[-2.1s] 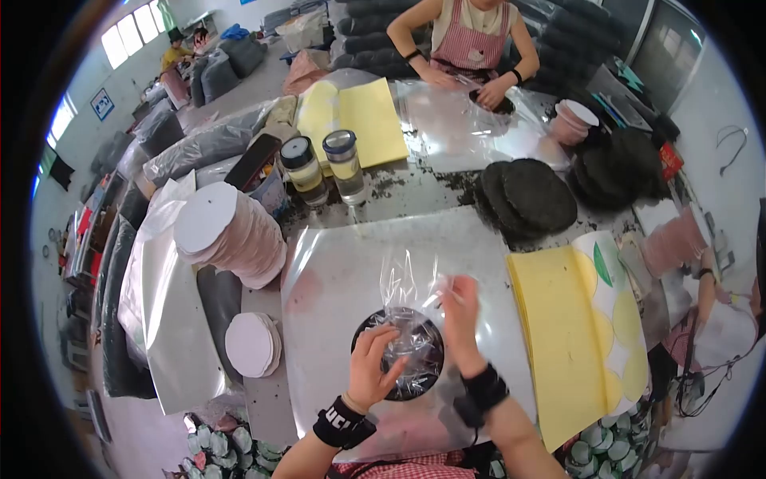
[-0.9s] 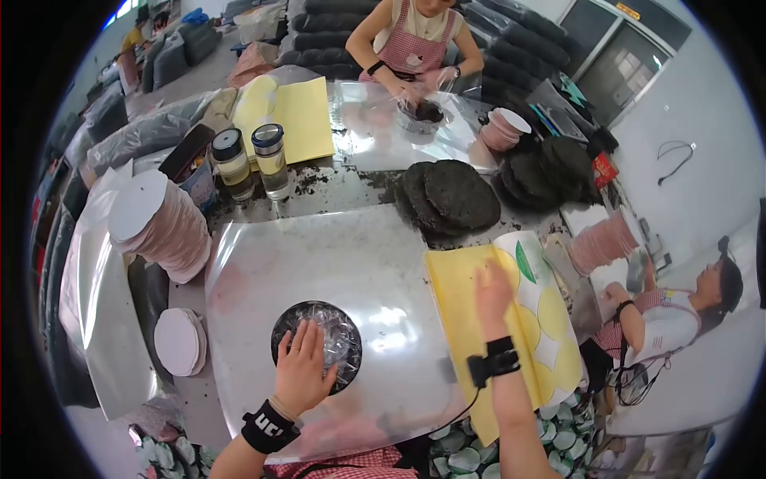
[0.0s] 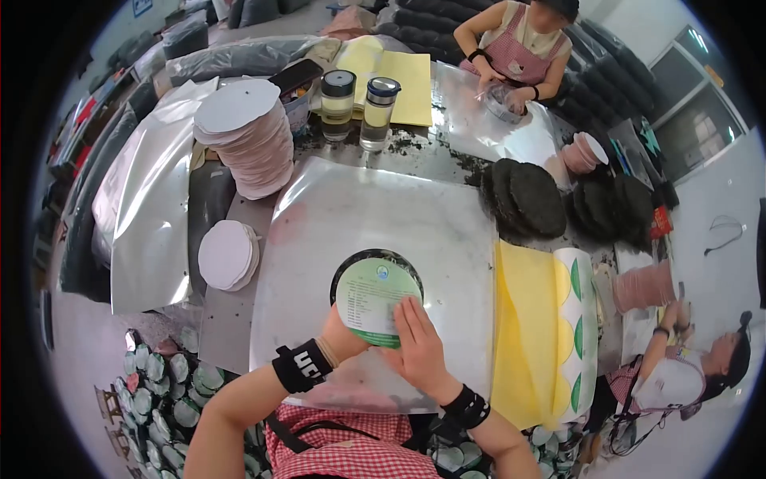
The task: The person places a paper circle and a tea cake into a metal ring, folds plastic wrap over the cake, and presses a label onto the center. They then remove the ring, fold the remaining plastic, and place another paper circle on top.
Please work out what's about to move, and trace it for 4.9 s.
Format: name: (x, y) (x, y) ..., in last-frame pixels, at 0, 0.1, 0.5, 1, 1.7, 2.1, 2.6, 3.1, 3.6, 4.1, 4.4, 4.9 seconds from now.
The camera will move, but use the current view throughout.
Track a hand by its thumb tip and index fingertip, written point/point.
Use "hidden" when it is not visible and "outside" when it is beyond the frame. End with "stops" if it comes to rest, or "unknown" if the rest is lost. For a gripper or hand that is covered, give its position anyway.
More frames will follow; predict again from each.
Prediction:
dark round tea cake: (377, 263) (372, 278) (382, 290) (382, 295) (216, 442) hidden hidden hidden hidden hidden hidden hidden
clear plastic wrap: (378, 256) (367, 270) (398, 272) (401, 277) (216, 442) hidden hidden hidden hidden hidden hidden hidden
round green label: (377, 301) (386, 300) (370, 296) (374, 298) (213, 444) hidden hidden hidden hidden hidden hidden hidden
metal ring: (377, 293) (377, 293) (377, 293) (382, 296) (376, 333) (346, 334) (380, 278) stops
white paper circle: (225, 254) (225, 254) (225, 254) (225, 254) (225, 254) (225, 254) (225, 254) (229, 252) (385, 276) hidden hidden hidden
dark round tea cake: (537, 199) (537, 199) (537, 199) (537, 199) (537, 199) (537, 199) (537, 199) (537, 199) (510, 203) (378, 277) stops
left hand: (391, 327)/(392, 300) (387, 328)/(390, 298) (353, 310)/(359, 282) (337, 297)/(334, 269) (331, 356)/(327, 323) (279, 386)/(275, 378) (285, 386)/(283, 378) (237, 279)/(231, 258) (370, 315)/(382, 301) (368, 313)/(372, 246) (361, 302)/(368, 257) (299, 363)/(292, 358)
right hand: (383, 346)/(399, 305) (376, 349)/(397, 305) (351, 316)/(363, 262) (346, 320)/(342, 275) (329, 343)/(326, 331) (368, 385)/(375, 361) (382, 344)/(391, 320) (531, 263)/(536, 262) (534, 235)/(532, 236) (377, 310)/(393, 249) (387, 277)/(394, 257) (380, 304)/(394, 270)

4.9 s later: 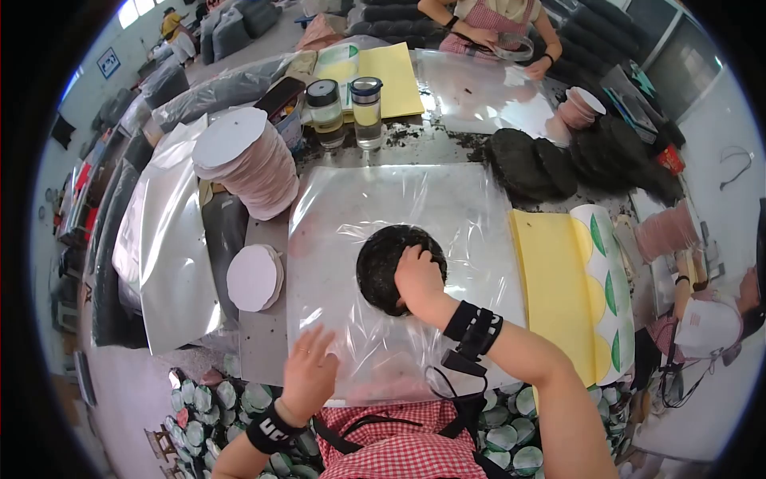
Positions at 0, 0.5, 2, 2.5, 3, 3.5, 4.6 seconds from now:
clear plastic wrap: (401, 285) (407, 282) (411, 257) (415, 274) (418, 267) (413, 274) (409, 273)
dark round tea cake: (399, 269) (402, 267) (408, 273) (412, 281) (412, 277) (402, 277) (402, 277)
left hand: (336, 364)/(328, 361) (412, 325)/(401, 279) (402, 259)/(383, 217) (417, 292)/(410, 258) (420, 307)/(416, 264) (420, 299)/(418, 263) (417, 299)/(418, 264)
right hand: (406, 294)/(414, 259) (418, 268)/(428, 244) (385, 279)/(390, 278) (433, 260)/(417, 259) (424, 306)/(417, 295) (599, 335)/(603, 329) (607, 355)/(621, 351)

